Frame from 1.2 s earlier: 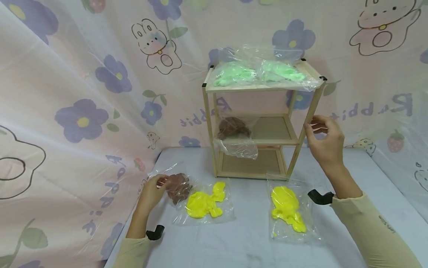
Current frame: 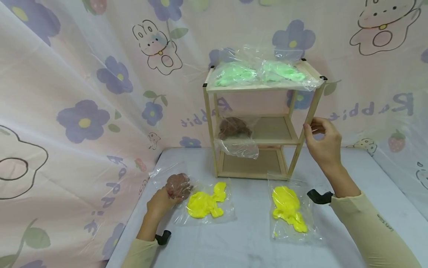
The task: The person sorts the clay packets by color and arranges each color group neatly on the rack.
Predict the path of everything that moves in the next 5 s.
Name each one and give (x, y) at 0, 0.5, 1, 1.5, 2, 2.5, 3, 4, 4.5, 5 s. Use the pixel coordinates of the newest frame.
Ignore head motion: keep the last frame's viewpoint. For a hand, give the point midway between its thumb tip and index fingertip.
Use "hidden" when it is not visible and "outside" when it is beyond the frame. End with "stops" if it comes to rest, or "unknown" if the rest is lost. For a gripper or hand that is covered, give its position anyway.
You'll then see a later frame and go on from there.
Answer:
brown clay packet: (179, 186) (179, 186) (179, 185) (178, 185) (178, 172) (178, 160) (183, 158) (227, 151) (246, 143) (260, 132)
left hand: (178, 200) (177, 196) (169, 196) (168, 194) (167, 183) (164, 176) (167, 176) (207, 165) (229, 152) (246, 139)

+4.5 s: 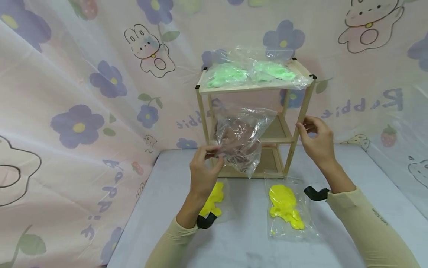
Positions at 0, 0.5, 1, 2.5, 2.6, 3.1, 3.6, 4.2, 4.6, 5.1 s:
brown clay packet: (239, 143) (253, 131) (258, 128) (265, 127) stops
left hand: (223, 152) (240, 138) (248, 133) (257, 130) (258, 129) (257, 131) (263, 151) (274, 183) (277, 201) (278, 206)

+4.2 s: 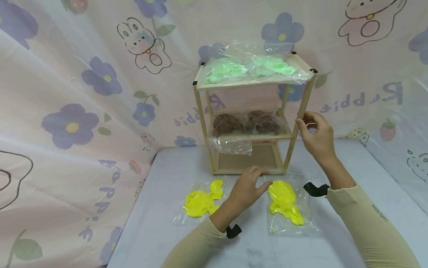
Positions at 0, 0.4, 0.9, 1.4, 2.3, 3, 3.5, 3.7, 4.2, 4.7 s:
yellow clay packet: (285, 202) (285, 202) (285, 201) (285, 201) (286, 203) (274, 199) (257, 191) (255, 187) (255, 174) (260, 168)
left hand: (273, 180) (277, 198) (278, 203) (278, 203) (278, 208) (265, 200) (251, 190) (250, 185) (251, 172) (255, 160)

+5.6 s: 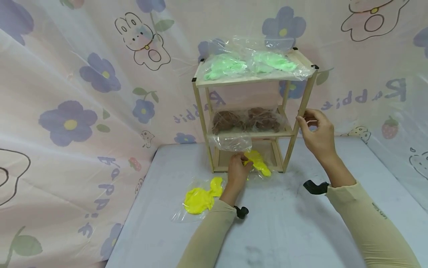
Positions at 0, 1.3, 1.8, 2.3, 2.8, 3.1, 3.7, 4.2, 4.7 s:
left hand: (252, 162) (257, 160) (254, 161) (243, 169) (223, 174) (215, 182) (204, 193) (194, 195) (192, 198)

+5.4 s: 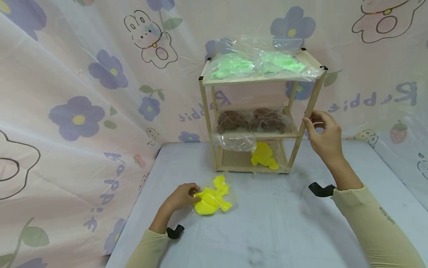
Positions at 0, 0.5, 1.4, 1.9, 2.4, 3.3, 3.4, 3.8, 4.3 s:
yellow clay packet: (212, 199) (222, 192) (238, 171) (241, 163) (241, 158) stops
left hand: (202, 198) (212, 192) (230, 172) (234, 162) (234, 156) (233, 160) stops

